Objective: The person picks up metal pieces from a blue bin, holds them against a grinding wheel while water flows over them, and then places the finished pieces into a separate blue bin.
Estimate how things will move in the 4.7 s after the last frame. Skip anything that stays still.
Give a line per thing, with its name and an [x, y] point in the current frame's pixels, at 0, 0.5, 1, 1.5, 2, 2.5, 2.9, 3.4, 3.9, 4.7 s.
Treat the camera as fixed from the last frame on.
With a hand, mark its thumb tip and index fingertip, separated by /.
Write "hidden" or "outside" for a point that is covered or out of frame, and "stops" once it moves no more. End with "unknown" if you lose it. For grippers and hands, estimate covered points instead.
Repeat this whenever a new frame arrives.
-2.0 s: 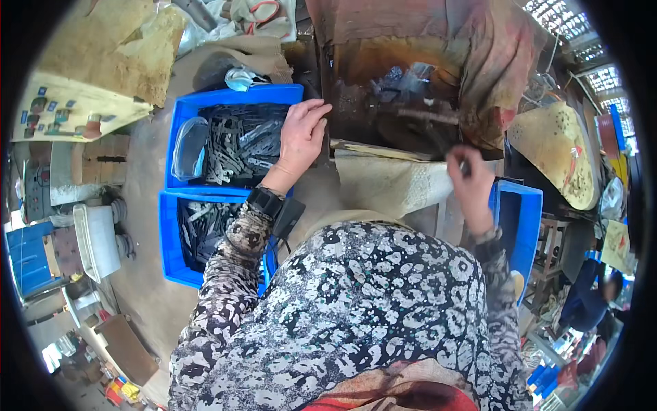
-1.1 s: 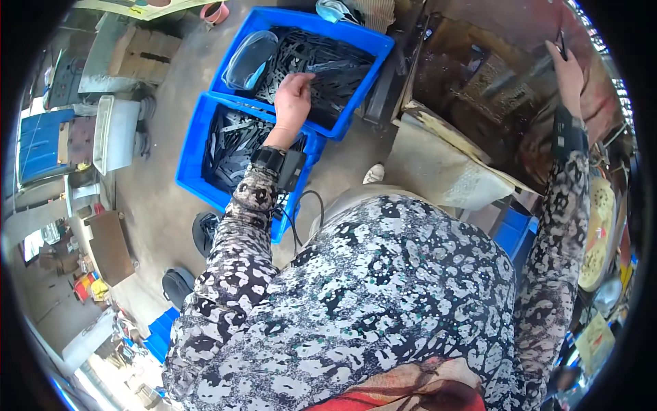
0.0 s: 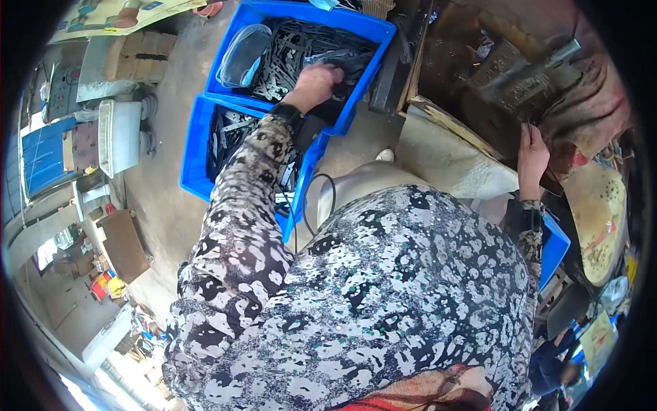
metal clamp fixture with lever handle: [519, 79] [519, 79] [519, 79] [519, 79] [519, 79] [519, 79] [517, 73] [506, 75] stops
small bunch of dark metal strips: [530, 129] [529, 128] [529, 130] [528, 131] [526, 130] [591, 77] [558, 19] [551, 12] stops
dark flat metal strip: hidden hidden hidden [310, 74] [462, 59] [477, 80] [470, 70] [466, 61] [462, 59] [460, 59]
left hand: [330, 85]/[337, 80] [307, 68]/[306, 57] [307, 83]/[306, 80] [309, 85]/[306, 77] [443, 68]/[450, 62] [454, 80]/[460, 76] [454, 77]/[461, 70] [439, 77]/[464, 73] [436, 74]/[452, 72] [435, 73]/[450, 71]
right hand: [524, 127]/[526, 124] [523, 125]/[526, 123] [524, 127]/[526, 125] [524, 127]/[526, 125] [519, 126]/[521, 125] [582, 69]/[586, 71] [554, 21]/[562, 34] [550, 18]/[555, 32] [549, 16]/[554, 27] [548, 14]/[555, 25]

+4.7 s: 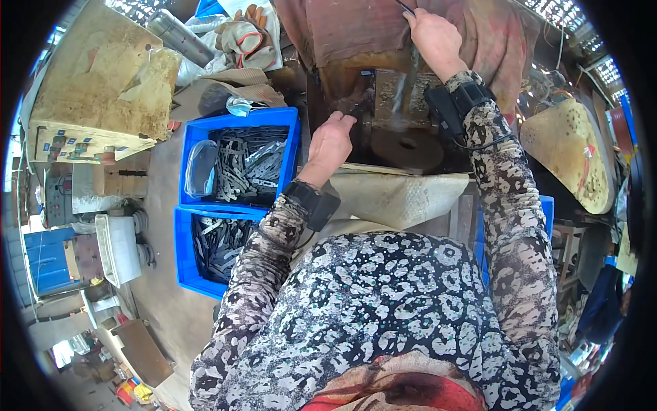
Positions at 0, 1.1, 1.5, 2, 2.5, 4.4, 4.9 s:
small bunch of dark metal strips: [408, 8] hidden hidden hidden hidden [417, 19] [409, 13]
dark flat metal strip: [357, 107] [355, 105] [355, 106] [355, 110] [353, 109] [366, 123] [364, 125]
left hand: [342, 130]/[354, 121] [342, 128]/[352, 120] [341, 128]/[351, 120] [340, 133]/[349, 124] [338, 131]/[348, 123] [349, 141]/[359, 136] [347, 140]/[356, 136]

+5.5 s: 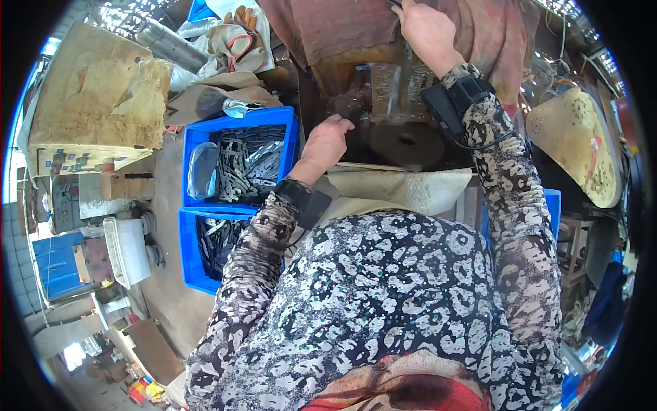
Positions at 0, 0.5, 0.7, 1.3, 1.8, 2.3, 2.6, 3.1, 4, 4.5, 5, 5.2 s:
metal clamp fixture with lever handle: [402, 87] [401, 87] [401, 87] [401, 87] [402, 88] [403, 87] [402, 88] [404, 97] [423, 162] [419, 156] stops
small bunch of dark metal strips: [395, 4] [395, 3] [395, 4] [395, 5] [397, 6] [399, 6] [402, 6] [408, 8] [412, 201] [462, 144] [421, 109] [434, 113]
dark flat metal strip: [357, 117] [364, 120] [363, 122] [359, 122] [353, 114] [358, 120] [360, 122] [356, 103] [365, 94] [373, 85] [380, 98] [358, 85]
left hand: [339, 133]/[350, 129] [345, 138]/[354, 135] [348, 138]/[354, 136] [342, 139]/[351, 136] [341, 128]/[346, 127] [344, 135]/[352, 132] [345, 136]/[353, 134] [338, 120]/[350, 113] [362, 111]/[353, 112] [362, 107]/[354, 109] [360, 133]/[374, 112] [336, 108]/[349, 79]

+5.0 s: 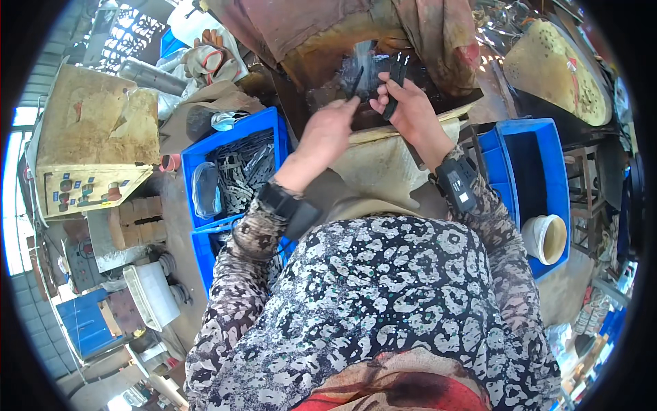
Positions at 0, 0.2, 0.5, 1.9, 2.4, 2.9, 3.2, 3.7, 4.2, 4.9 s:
metal clamp fixture with lever handle: [378, 109] [378, 109] [378, 109] [386, 99] [370, 68] [366, 68] [377, 78] stops
small bunch of dark metal strips: [395, 84] [408, 84] [416, 115] [436, 92] outside outside [398, 51] [412, 77] [421, 97] [425, 101]
dark flat metal strip: [355, 84] [334, 80] [359, 87] hidden hidden hidden hidden hidden hidden hidden
left hand: [345, 122]/[353, 99] [319, 106]/[324, 76] [341, 95]/[348, 88] [333, 126]/[337, 105] [332, 128]/[334, 119] [331, 132]/[334, 125] [329, 135]/[333, 128] [331, 130]/[336, 120] [250, 180]/[249, 175] [288, 169]/[286, 158]
right hand: [390, 81]/[381, 77] [403, 84]/[393, 80] [411, 125]/[411, 130] [415, 117]/[417, 94] outside/[354, 2] [347, 2]/[358, 3] [395, 59]/[402, 58] [417, 117]/[424, 116] [420, 110]/[425, 106] [418, 106]/[423, 103]

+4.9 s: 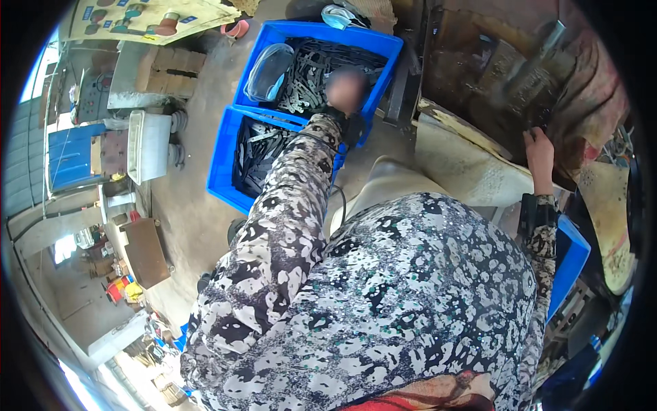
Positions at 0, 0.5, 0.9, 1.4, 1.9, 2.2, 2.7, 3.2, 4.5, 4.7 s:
flat metal strip with holes: hidden hidden hidden hidden hidden [310, 131] [426, 58] [405, 72] hidden hidden
left hand: [355, 90]/[359, 77] [308, 76]/[309, 74] [254, 119]/[255, 115] [307, 142]/[304, 142] [285, 149]/[287, 154] [297, 125]/[297, 126] [417, 84]/[421, 61] [394, 94]/[398, 76] [303, 101]/[298, 102] [304, 102]/[297, 104]
right hand: [526, 131]/[530, 132] [527, 134]/[530, 131] [528, 133]/[531, 131] [530, 133]/[533, 131] [523, 134]/[522, 136] [526, 136]/[521, 128] [522, 138]/[518, 130] [515, 141]/[514, 132] [525, 150]/[525, 142] [526, 153]/[526, 145]

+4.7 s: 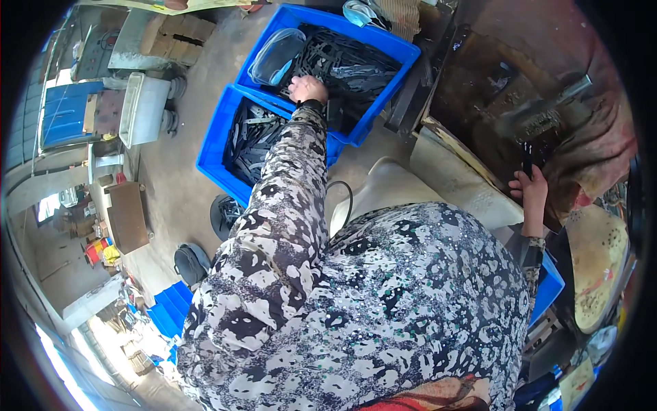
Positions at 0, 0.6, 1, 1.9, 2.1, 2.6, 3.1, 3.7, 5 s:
metal clamp fixture with lever handle: [533, 112] [533, 112] [533, 112] [533, 112] [524, 102] [521, 101] [527, 103] [530, 115] [525, 113]
small bunch of dark metal strips: [528, 162] [532, 165] [534, 155] [587, 72] [575, 55] [571, 48] [579, 54] [587, 70] [580, 63]
dark flat metal strip: hidden [321, 57] [474, 50] [470, 83] [471, 80] [468, 80] [466, 80] [467, 94] [464, 94]
left hand: [314, 82]/[307, 84] [320, 67]/[321, 65] [446, 75]/[468, 63] [444, 97]/[456, 96] [444, 95]/[456, 95] unknown
right hand: [520, 172]/[521, 165] [523, 172]/[526, 162] [527, 162]/[530, 157] [579, 70]/[587, 72] [568, 52]/[575, 53] [565, 47]/[572, 47] [572, 48]/[578, 50] [581, 68]/[587, 69] [574, 61]/[580, 62]

